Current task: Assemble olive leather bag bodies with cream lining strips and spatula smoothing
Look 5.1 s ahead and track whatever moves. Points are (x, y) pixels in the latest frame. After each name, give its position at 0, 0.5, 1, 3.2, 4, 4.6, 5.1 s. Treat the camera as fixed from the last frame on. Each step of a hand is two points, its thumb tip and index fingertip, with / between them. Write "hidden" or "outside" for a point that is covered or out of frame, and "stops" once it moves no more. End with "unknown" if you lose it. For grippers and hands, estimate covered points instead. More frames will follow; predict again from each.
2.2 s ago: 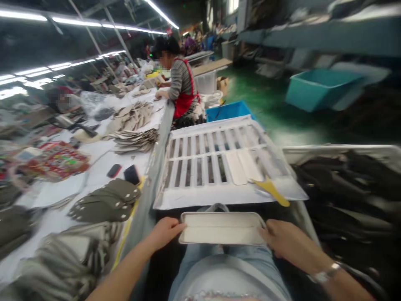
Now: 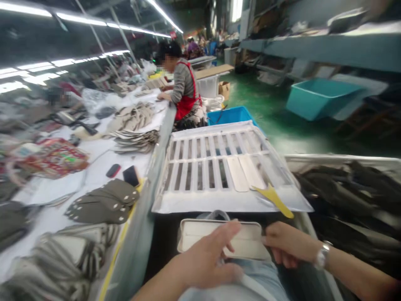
olive bag body with cream strip: (221, 239) (195, 226) (219, 233) (220, 239) (222, 238) (217, 238) (221, 238)
left hand: (233, 266)/(233, 225) (183, 234)/(185, 225) (186, 229)/(192, 211) (187, 229)/(200, 221) (183, 228)/(194, 220) (237, 260)/(240, 260) (236, 253)/(239, 259)

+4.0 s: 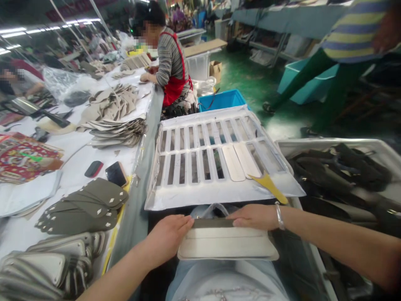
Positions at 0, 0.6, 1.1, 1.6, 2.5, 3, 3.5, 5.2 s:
olive bag body with cream strip: (227, 241) (222, 243) (226, 243) (222, 242) (218, 240) (215, 242) (215, 240) (229, 246)
yellow plastic spatula: (269, 186) (269, 186) (269, 186) (269, 186) (269, 186) (269, 186) (269, 186) (290, 199)
left hand: (183, 233)/(194, 222) (246, 267)/(249, 266) (245, 258)/(248, 265) (242, 257)/(244, 263) (205, 258)/(207, 260) (186, 255)/(187, 253) (176, 251)/(178, 255) (268, 263)/(269, 223)
right hand: (229, 222)/(222, 224) (276, 267)/(273, 267) (273, 258)/(277, 254) (250, 252)/(248, 279) (222, 248)/(218, 266) (204, 246)/(199, 265) (188, 245)/(180, 268) (300, 200)/(307, 213)

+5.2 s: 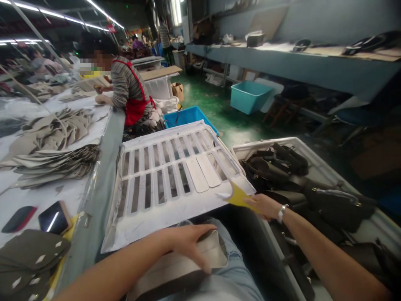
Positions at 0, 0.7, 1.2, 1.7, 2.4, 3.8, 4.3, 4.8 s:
olive bag body with cream strip: (179, 268) (179, 263) (181, 262) (181, 268) (183, 267) (186, 266) (188, 270) (176, 271)
yellow plastic spatula: (240, 198) (220, 230) (224, 233) (227, 239) (228, 240) (265, 262) (265, 282) (243, 269)
left hand: (210, 273)/(217, 228) (208, 211)/(226, 239) (204, 209)/(212, 239) (212, 221)/(213, 239) (215, 227)/(221, 237) (216, 235)/(220, 232) (218, 241)/(218, 229) (214, 270)/(217, 224)
right hand: (242, 199)/(250, 209) (215, 213)/(226, 223) (213, 215)/(223, 221) (214, 219)/(225, 224) (214, 221)/(224, 224) (256, 238)/(260, 256) (265, 286)/(256, 278) (240, 270)/(244, 271)

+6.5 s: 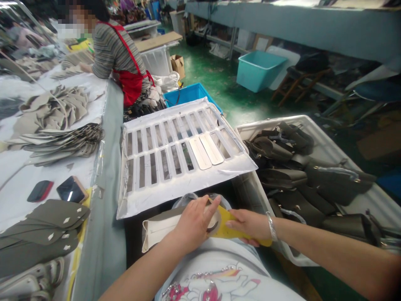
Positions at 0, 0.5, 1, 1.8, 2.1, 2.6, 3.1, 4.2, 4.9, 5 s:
olive bag body with cream strip: (177, 227) (174, 227) (184, 223) (183, 227) (183, 226) (182, 223) (187, 220) (184, 221) (180, 229) (180, 232)
yellow plastic spatula: (232, 227) (227, 232) (192, 242) (222, 193) (195, 201) (153, 205) (146, 212) (163, 215) (179, 274) (168, 279)
left hand: (206, 228)/(218, 197) (196, 231)/(199, 200) (178, 239)/(180, 211) (199, 259)/(194, 223) (119, 240)/(135, 222) (122, 232)/(151, 216) (129, 231)/(150, 221) (142, 224)/(153, 214) (126, 234)/(147, 219) (123, 235)/(145, 221)
right hand: (228, 224)/(230, 225) (218, 227)/(225, 241) (194, 242)/(196, 259) (215, 193)/(213, 200) (189, 205)/(191, 202) (130, 217)/(149, 207) (127, 229)/(140, 217) (140, 218)/(155, 215) (169, 270)/(181, 267) (155, 275)/(168, 273)

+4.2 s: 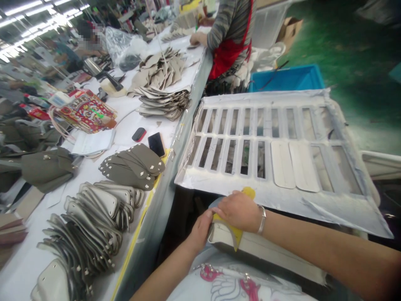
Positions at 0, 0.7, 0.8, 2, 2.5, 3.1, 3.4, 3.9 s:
olive bag body with cream strip: (266, 251) (259, 257) (261, 263) (269, 247) (272, 242) (276, 250) (269, 250) (271, 254)
yellow plastic spatula: (236, 222) outside (235, 300) (211, 253) (215, 255) (219, 257) (211, 259) (213, 259)
left hand: (214, 218)/(220, 211) (200, 218)/(214, 213) (198, 219)/(215, 215) (203, 211)/(217, 208) (208, 209)/(217, 205) (216, 215)/(223, 215) (218, 217)/(219, 211) (229, 213)/(223, 221)
right hand: (213, 210)/(222, 214) outside (225, 287)/(230, 289) (211, 248)/(204, 259) unknown

